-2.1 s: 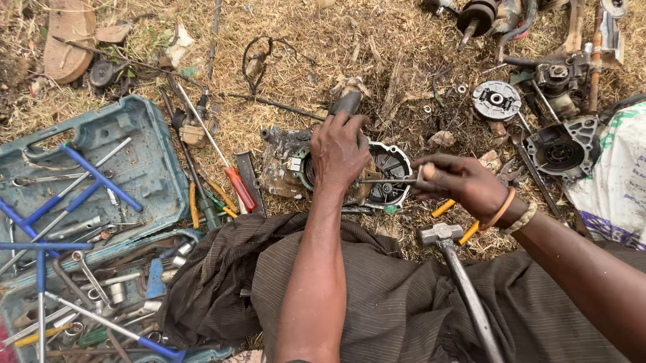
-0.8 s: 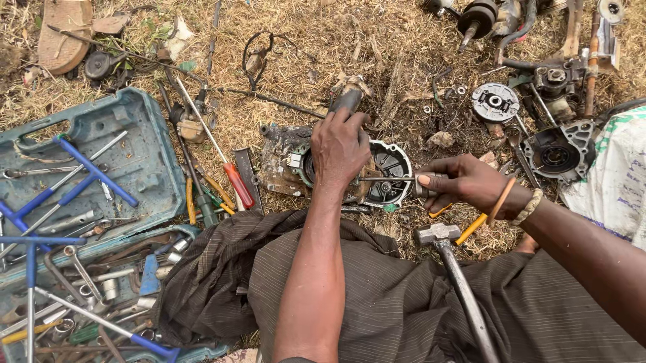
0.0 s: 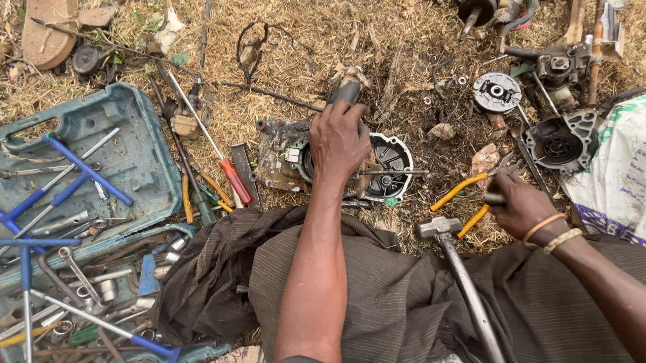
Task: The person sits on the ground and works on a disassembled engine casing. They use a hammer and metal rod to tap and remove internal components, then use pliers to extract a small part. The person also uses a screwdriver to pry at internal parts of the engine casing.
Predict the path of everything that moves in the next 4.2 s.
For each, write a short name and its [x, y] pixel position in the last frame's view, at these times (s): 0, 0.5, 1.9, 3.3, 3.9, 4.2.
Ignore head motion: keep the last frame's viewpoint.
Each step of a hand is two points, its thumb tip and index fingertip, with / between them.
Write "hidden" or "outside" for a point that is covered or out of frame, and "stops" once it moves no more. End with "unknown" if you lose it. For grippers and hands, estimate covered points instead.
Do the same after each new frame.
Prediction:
rusty engine casing block: [298, 156] [298, 156] [298, 156] [298, 156] [298, 156] [325, 157]
metal socket: [495, 199] [536, 201] stops
long thin metal bolt: [392, 172] [392, 172] [393, 171] [448, 165] hidden hidden
left hand: [359, 123]/[362, 113] [360, 123]/[362, 112] [359, 124]/[362, 113] [354, 128]/[355, 114] [328, 117]/[289, 87] [273, 119]/[254, 120]
right hand: [488, 207]/[493, 197] [425, 166]/[423, 193] [417, 172]/[416, 177] [487, 167]/[489, 165] outside [461, 178]/[462, 166]

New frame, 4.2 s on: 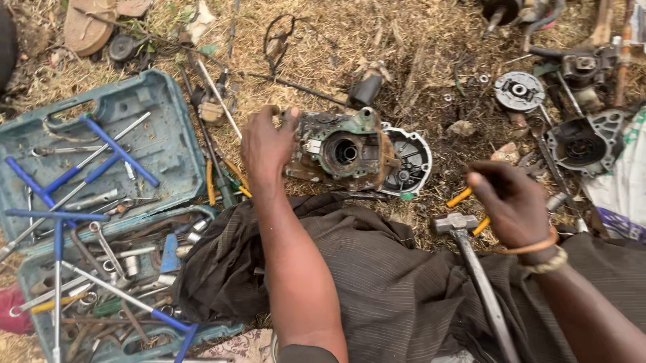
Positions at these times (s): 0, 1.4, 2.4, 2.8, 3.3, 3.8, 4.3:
rusty engine casing block: [341, 151] [401, 112] [420, 132] [424, 132] [428, 129] [421, 130] [469, 124]
left hand: [293, 111]/[274, 112] [362, 109]/[330, 97] [392, 143]/[370, 145] [402, 132]/[374, 117] [413, 145]/[420, 109] [410, 149]/[369, 135] [439, 197]/[410, 141]
right hand: [478, 176]/[480, 165] [427, 177]/[437, 155] [432, 196]/[446, 167] [448, 171]/[452, 167] [443, 138]/[440, 124] [436, 157]/[429, 159] [462, 196]/[491, 156]

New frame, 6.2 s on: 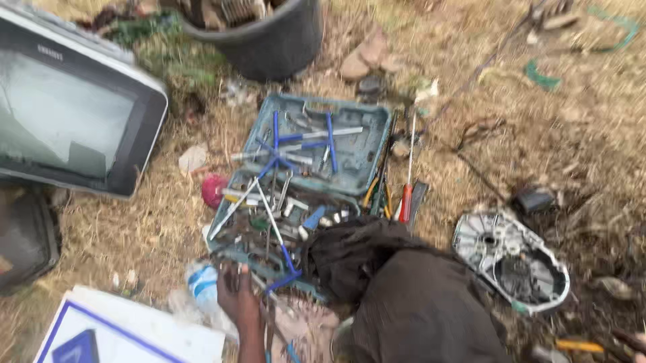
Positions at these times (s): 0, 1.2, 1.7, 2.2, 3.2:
dark cloth rag: [348, 254] outside outside outside [215, 258]
left hand: [247, 266]/[229, 260] outside [611, 327]/outside [619, 336]/outside [225, 255]/[226, 269]
right hand: [621, 333]/[632, 317] outside/[605, 315] outside [644, 323]/outside outside

